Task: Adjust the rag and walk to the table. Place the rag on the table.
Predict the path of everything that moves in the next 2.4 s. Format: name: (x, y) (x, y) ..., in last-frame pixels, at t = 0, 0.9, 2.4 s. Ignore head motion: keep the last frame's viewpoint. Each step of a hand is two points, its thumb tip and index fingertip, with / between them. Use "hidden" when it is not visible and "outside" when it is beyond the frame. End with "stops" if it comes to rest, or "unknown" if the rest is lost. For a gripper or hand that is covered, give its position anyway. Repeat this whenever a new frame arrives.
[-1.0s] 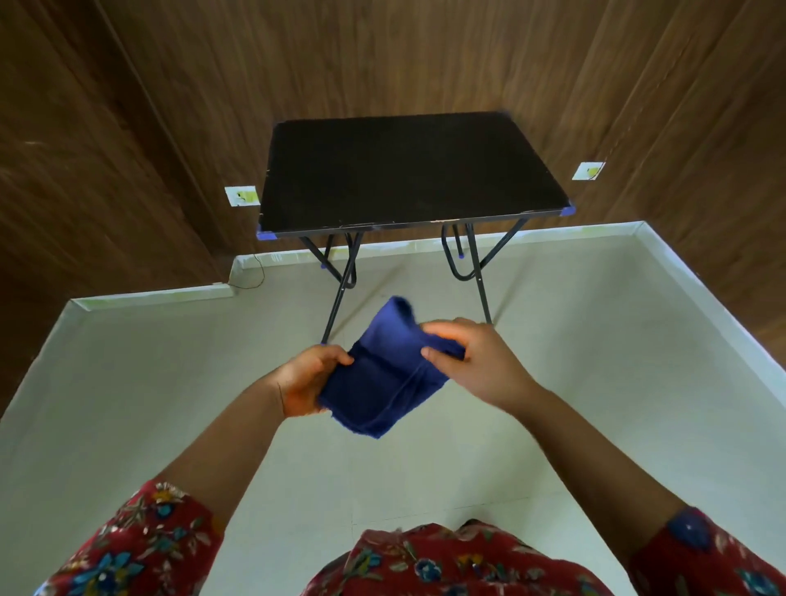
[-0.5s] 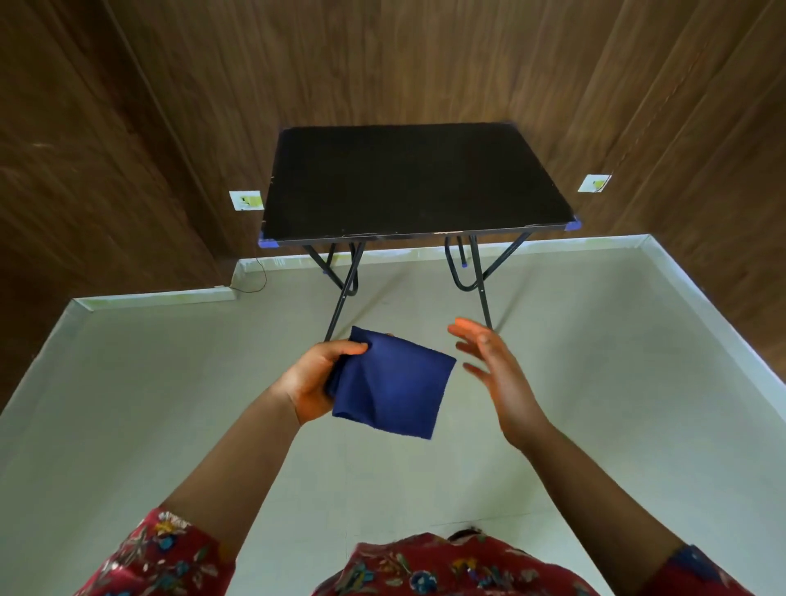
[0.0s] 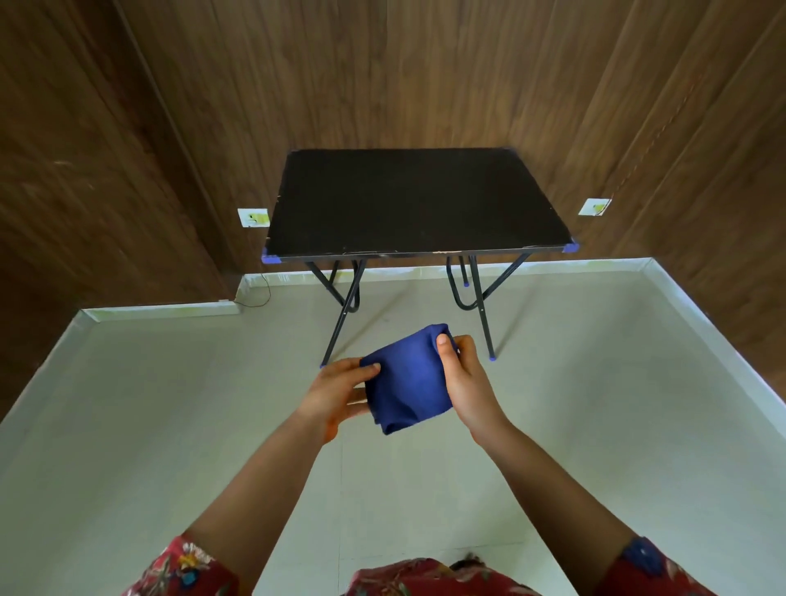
dark blue rag: (409, 379) (386, 332) (394, 212)
left hand: (377, 368)/(384, 365) (366, 292)/(355, 295) (378, 215)/(375, 211)
right hand: (440, 333)/(437, 352) (400, 331)/(392, 330) (413, 211)/(412, 210)

